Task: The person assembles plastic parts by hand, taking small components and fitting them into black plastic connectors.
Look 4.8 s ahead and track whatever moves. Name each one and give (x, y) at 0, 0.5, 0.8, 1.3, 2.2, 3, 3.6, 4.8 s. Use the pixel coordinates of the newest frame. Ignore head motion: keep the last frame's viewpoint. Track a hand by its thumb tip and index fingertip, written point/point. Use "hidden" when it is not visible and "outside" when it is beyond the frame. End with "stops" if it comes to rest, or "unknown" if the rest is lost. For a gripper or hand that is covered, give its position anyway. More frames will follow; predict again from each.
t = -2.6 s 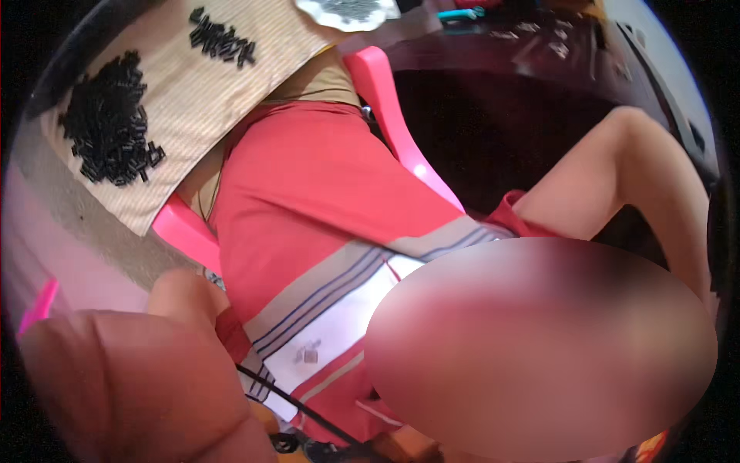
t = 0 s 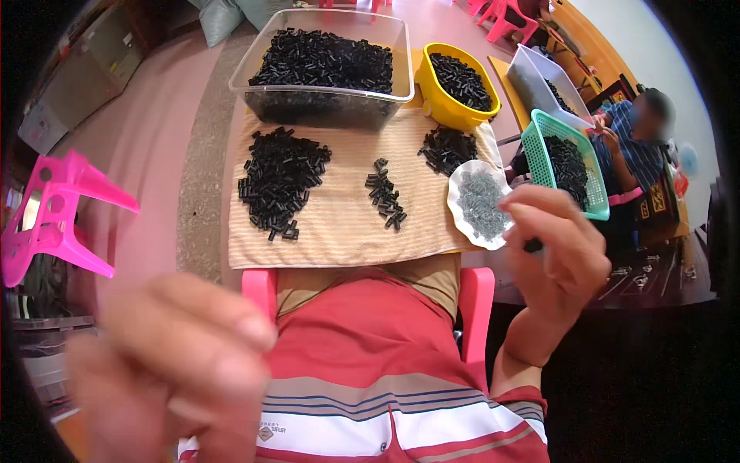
left hand: outside/(110, 424) (386, 283)/(381, 251) (319, 284)/(287, 140) unknown
right hand: (502, 250)/(514, 210) (428, 255)/(420, 233) (433, 250)/(427, 230) (416, 266)/(410, 248) (587, 455)/(602, 444) outside (510, 409)/(524, 407) (399, 176)/(395, 169)

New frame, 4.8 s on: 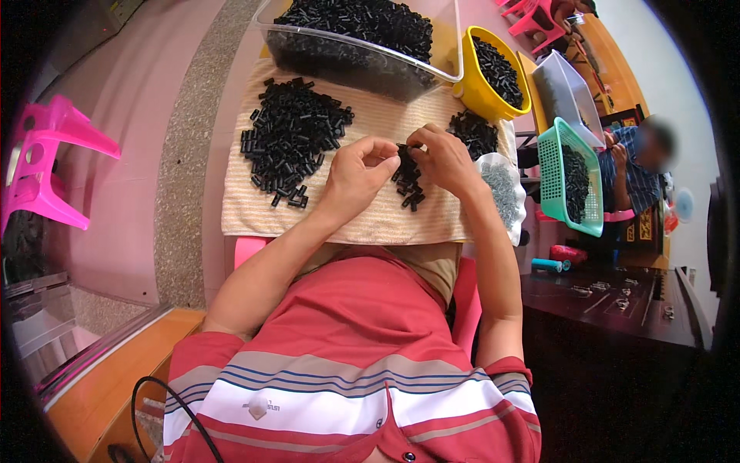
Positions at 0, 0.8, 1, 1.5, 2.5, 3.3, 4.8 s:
small black plastic connector: (407, 147) (413, 157) (415, 155) (415, 157) (399, 161) (399, 174) (409, 186)
left hand: (397, 160)/(395, 152) (396, 162)/(395, 156) (398, 163)/(396, 156) (396, 162)/(396, 157) (396, 152)/(397, 152) (396, 167)/(395, 165) (404, 185)/(402, 179)
right hand: (416, 152)/(414, 143) (413, 161)/(420, 153) (416, 160)/(422, 155) (418, 161)/(417, 155) (410, 160)/(406, 151) (397, 186)/(407, 175) (414, 193)/(414, 181)

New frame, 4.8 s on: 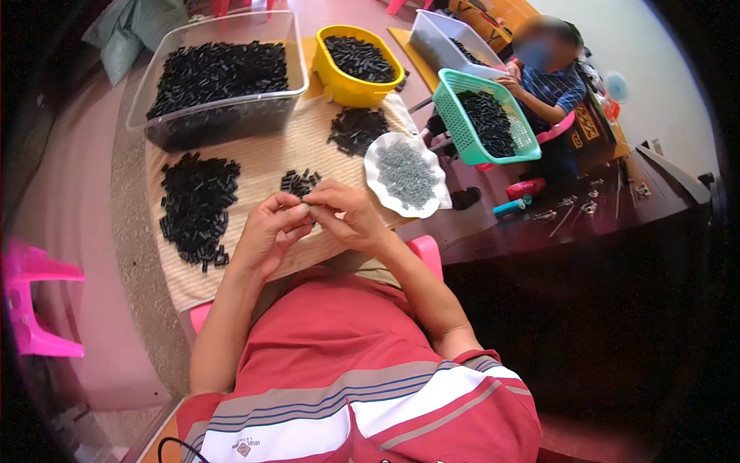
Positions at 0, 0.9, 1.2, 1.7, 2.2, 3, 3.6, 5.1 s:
small black plastic connector: (306, 205) (311, 204) (313, 206) (321, 219) hidden hidden hidden hidden
tiny metal spring: hidden hidden hidden hidden hidden hidden (408, 206) (415, 191)
left hand: (301, 207)/(298, 202) (302, 205)/(303, 199) (304, 207)/(304, 204) (313, 212)/(309, 204) (317, 215)/(312, 208) (319, 216)/(314, 211) (321, 219)/(316, 212) (409, 185)/(405, 196)
right hand: (314, 209)/(308, 199) (317, 215)/(314, 203) (322, 210)/(315, 200) (385, 216)/(387, 200) (407, 218)/(408, 205) (410, 213)/(409, 208) (418, 208)/(413, 201) (416, 197)/(424, 192)

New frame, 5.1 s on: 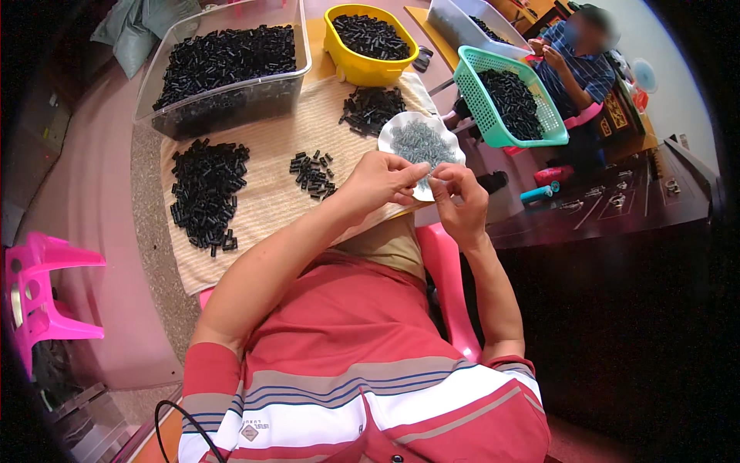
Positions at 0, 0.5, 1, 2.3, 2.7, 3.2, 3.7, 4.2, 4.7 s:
tiny metal spring: (430, 174) (426, 170) (429, 165) (427, 165) (425, 167) (422, 168) (427, 169) (430, 164) (408, 189)
left hand: (423, 167)/(420, 179) (424, 167)/(422, 175) (429, 167)/(426, 172) (426, 165)/(424, 170) (423, 168)/(419, 172) (419, 169)/(417, 171) (419, 165)/(414, 167) (408, 169)/(410, 162) (396, 190)/(393, 176)
right hand: (432, 180)/(440, 175) (431, 176)/(437, 174) (433, 166)/(423, 174) (430, 167)/(427, 165) (432, 167)/(424, 174) (429, 169)/(422, 172) (432, 171)/(428, 169) (435, 168)/(429, 164) (417, 182)/(411, 182)

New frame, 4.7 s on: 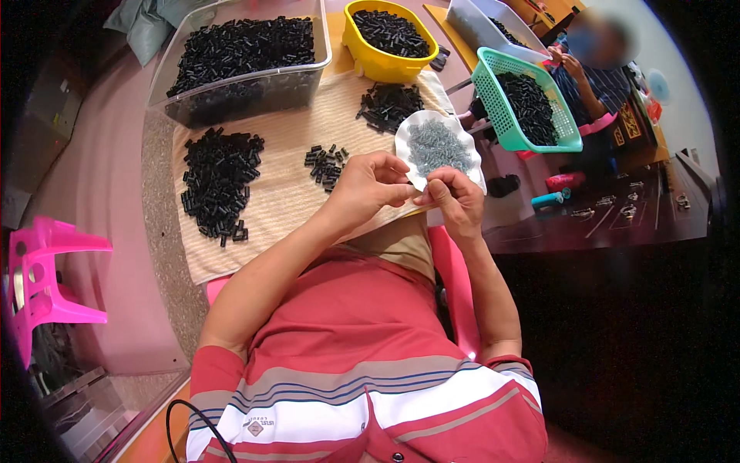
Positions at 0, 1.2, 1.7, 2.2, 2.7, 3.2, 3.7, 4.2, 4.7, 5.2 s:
small black plastic connector: hidden (354, 190) (346, 183) (345, 182) (340, 180) (344, 183) (348, 196) hidden hidden hidden
small black plastic connector: hidden hidden (343, 154) (346, 158) (350, 160) (353, 182) (355, 197) hidden hidden hidden
left hand: (412, 189)/(409, 175) (355, 197)/(352, 189) (344, 189)/(341, 183) (343, 188)/(340, 183) (340, 186)/(337, 181) (342, 188)/(341, 181) (347, 200)/(339, 192) (347, 198)/(336, 195) (352, 194)/(339, 189) (358, 199)/(343, 193)
right hand: (433, 182)/(427, 181) (373, 176)/(371, 162) (353, 157)/(352, 150) (352, 161)/(353, 155) (354, 167)/(353, 156) (357, 184)/(352, 179) (358, 193)/(355, 195) (359, 188)/(358, 194) (362, 187)/(367, 185) (366, 187)/(371, 196)

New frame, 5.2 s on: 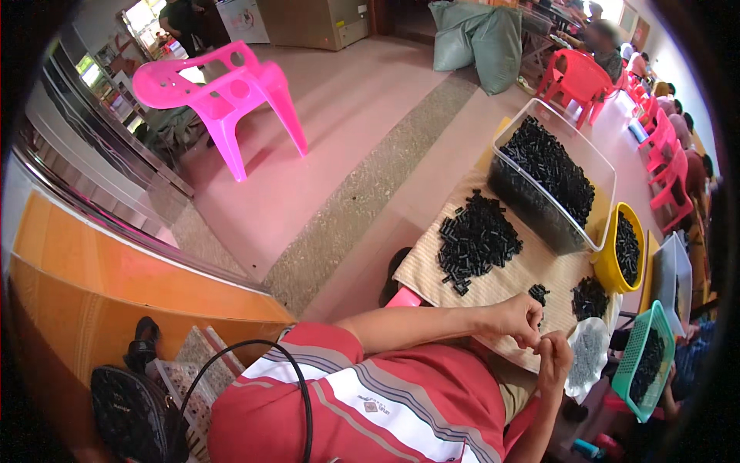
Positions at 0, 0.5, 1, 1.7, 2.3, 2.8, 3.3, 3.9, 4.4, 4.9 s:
small black plastic connector: hidden hidden hidden hidden (538, 326) (539, 332) (557, 327) (638, 272) hidden hidden
small black plastic connector: hidden hidden hidden hidden (540, 326) (540, 333) (562, 326) (641, 269) hidden hidden
left hand: (536, 342)/(532, 330) (537, 341)/(534, 330) (538, 332)/(534, 324) (539, 328)/(532, 323) (538, 326)/(532, 321) (538, 329)/(532, 324) (539, 326)/(534, 324) (537, 320)/(531, 320) (537, 301)/(532, 299) (535, 295)/(530, 294)
right hand: (545, 339)/(541, 346) (544, 340)/(544, 340) (534, 336)/(548, 325) (531, 333)/(546, 320) (530, 333)/(546, 320) (531, 336)/(544, 327) (552, 330)/(568, 322) (632, 269)/(643, 261) (600, 286)/(605, 280) (547, 302)/(548, 292)

